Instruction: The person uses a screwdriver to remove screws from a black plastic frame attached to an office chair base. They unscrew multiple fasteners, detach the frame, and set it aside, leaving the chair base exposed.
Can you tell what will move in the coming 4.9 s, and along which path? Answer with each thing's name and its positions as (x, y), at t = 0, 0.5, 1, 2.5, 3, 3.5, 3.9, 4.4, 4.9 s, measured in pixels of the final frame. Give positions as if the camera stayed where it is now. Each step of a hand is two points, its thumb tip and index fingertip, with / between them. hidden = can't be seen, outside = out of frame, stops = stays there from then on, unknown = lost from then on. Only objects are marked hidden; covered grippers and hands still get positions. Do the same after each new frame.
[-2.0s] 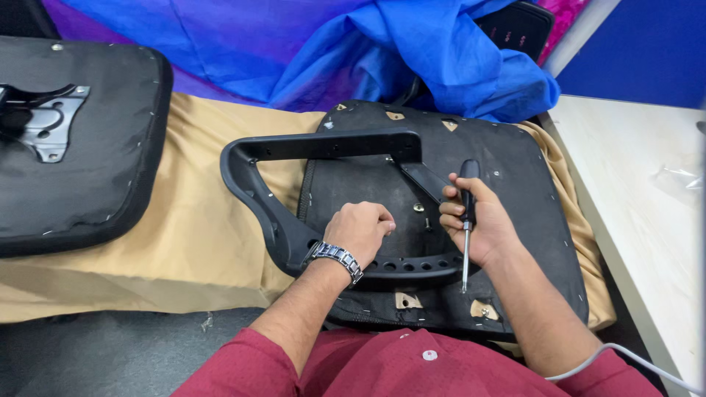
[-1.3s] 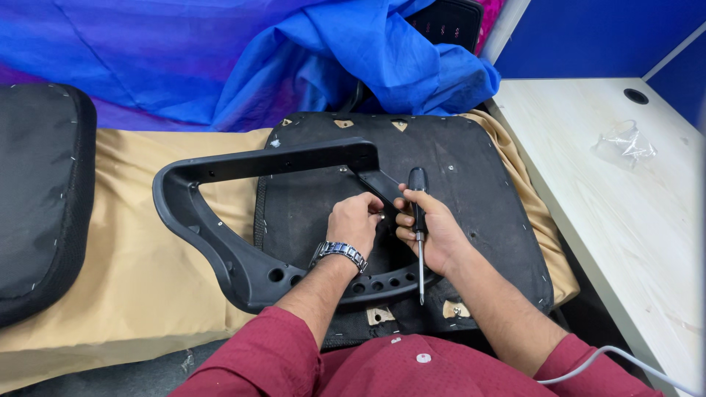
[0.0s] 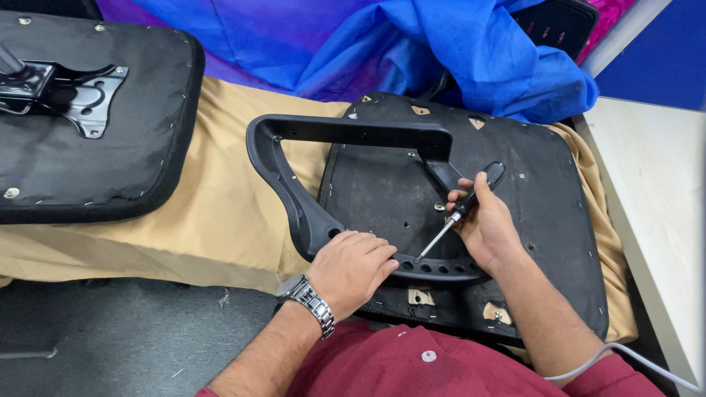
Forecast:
black-handled screwdriver: (461, 210) (462, 214) (469, 216) (386, 165) (377, 164) (373, 160) stops
black plastic armrest frame: (364, 133) (361, 142) (373, 146) (385, 160) (383, 159) (410, 153) (411, 152) (414, 158) (414, 157)
left hand: (397, 264)/(394, 249) (315, 214)/(312, 195) (296, 186)/(309, 198) (334, 204)/(330, 225) (325, 200)/(313, 173) (350, 195)/(357, 192) (351, 196)/(353, 196) (339, 195)/(353, 186) (337, 192)/(350, 185)
right hand: (484, 175)/(460, 186) (482, 181)/(457, 192) (488, 184)/(464, 196) (369, 165)/(384, 144) (356, 168)/(369, 142) (350, 172)/(363, 138) stops

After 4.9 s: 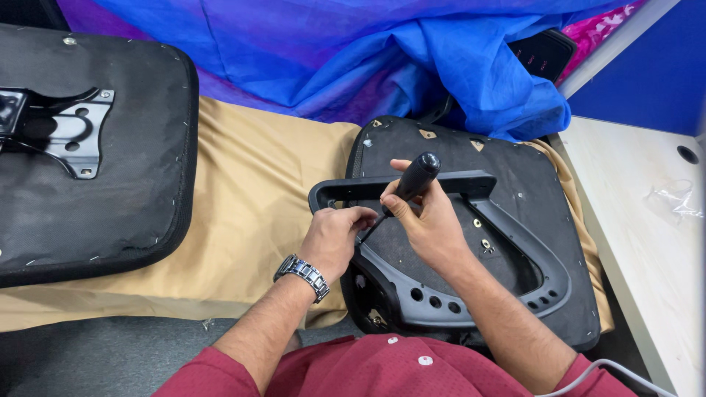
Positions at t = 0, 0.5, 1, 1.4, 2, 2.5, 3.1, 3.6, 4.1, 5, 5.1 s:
black-handled screwdriver: (406, 189) (394, 188) (383, 188) (382, 190) (382, 188) (381, 185) (392, 180) (389, 182) (388, 184) (376, 188) (377, 193)
left hand: (361, 221)/(374, 212) (364, 227)/(374, 220) (372, 226)/(367, 225) (374, 229)/(361, 224) (374, 227)/(366, 223) (370, 228)/(366, 224) (356, 220)/(369, 211) (361, 220)/(369, 216) (363, 220)/(368, 215) (366, 227)/(363, 221) (368, 232)/(354, 225)
right hand: (385, 200)/(394, 165) (375, 211)/(379, 166) (368, 215)/(374, 191) (364, 215)/(375, 192) (364, 216)/(371, 192) (362, 209)/(369, 178) (381, 197)/(389, 158) (379, 200)/(386, 163) (378, 203)/(381, 163) (367, 213)/(363, 184) (362, 220)/(364, 198)

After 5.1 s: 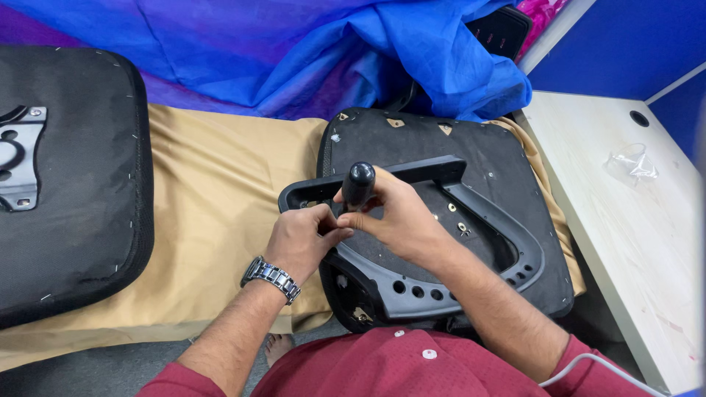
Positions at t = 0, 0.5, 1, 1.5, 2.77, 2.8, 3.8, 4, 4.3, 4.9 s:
black-handled screwdriver: (355, 193) (358, 185) (358, 189) (360, 189) (360, 179) (360, 177) (365, 183) stops
left hand: (349, 233)/(334, 227) (347, 226)/(343, 219) (352, 228)/(339, 222) (348, 224)/(343, 216) (352, 226)/(345, 213) (351, 225)/(348, 210) (352, 229)/(346, 221) stops
right hand: (343, 222)/(343, 200) (345, 212)/(349, 179) (341, 219)/(343, 179) (340, 224)/(342, 185) (348, 206)/(346, 176) (349, 204)/(346, 173) (350, 206)/(349, 172) (340, 215)/(347, 184) (345, 210)/(347, 174) (345, 209)/(350, 167)

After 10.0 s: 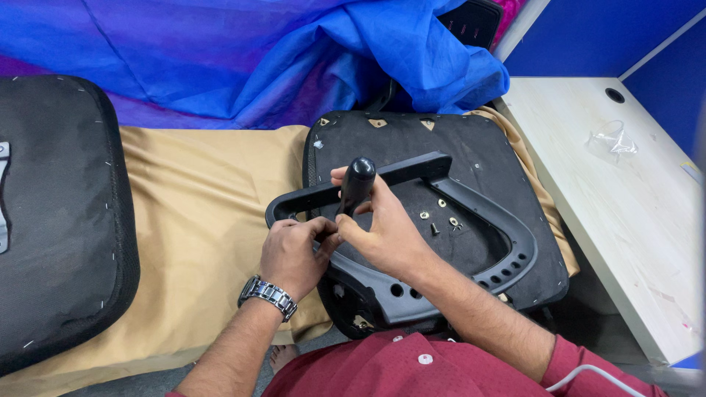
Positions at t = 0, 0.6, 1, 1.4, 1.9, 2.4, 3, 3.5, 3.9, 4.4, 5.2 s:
black-handled screwdriver: (354, 190) (354, 191) (357, 190) (348, 191) (344, 190) (342, 188) (352, 190) (361, 187) (363, 193) (332, 197) (354, 182)
right hand: (339, 221)/(338, 173) (330, 220)/(339, 186) (342, 217)/(337, 181) (337, 221)/(335, 187) (334, 222)/(334, 187) (335, 218)/(334, 187) (346, 220)/(337, 187) (345, 215)/(346, 181) (332, 220)/(338, 184) (326, 229)/(332, 198) (340, 212)/(336, 183)

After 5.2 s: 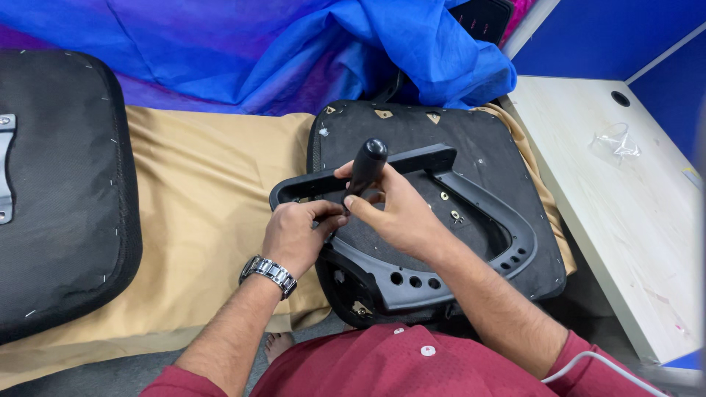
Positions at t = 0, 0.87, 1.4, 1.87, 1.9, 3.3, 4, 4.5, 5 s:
black-handled screwdriver: (363, 174) (369, 174) (371, 174) (400, 176) (404, 178) (385, 205) (373, 217) (362, 220) (372, 220)
black plastic armrest frame: (399, 162) (402, 163) (403, 163) (388, 171) (389, 171) (383, 170) (382, 169) (383, 170) (387, 170)
left hand: (344, 219)/(341, 212) (346, 219)/(343, 209) (345, 222)/(340, 213) (333, 229)/(342, 228) (332, 232)/(342, 230) (324, 233)/(330, 242) (322, 237)/(328, 243) (334, 234)/(325, 229) (329, 234)/(334, 239)
right hand: (347, 203)/(344, 174) (351, 195)/(353, 157) (348, 200)/(352, 175) (380, 184)/(386, 167) (385, 184)/(389, 168) (360, 221)/(365, 200) (351, 237)/(351, 206) (334, 241)/(344, 219) (348, 238)/(355, 213)

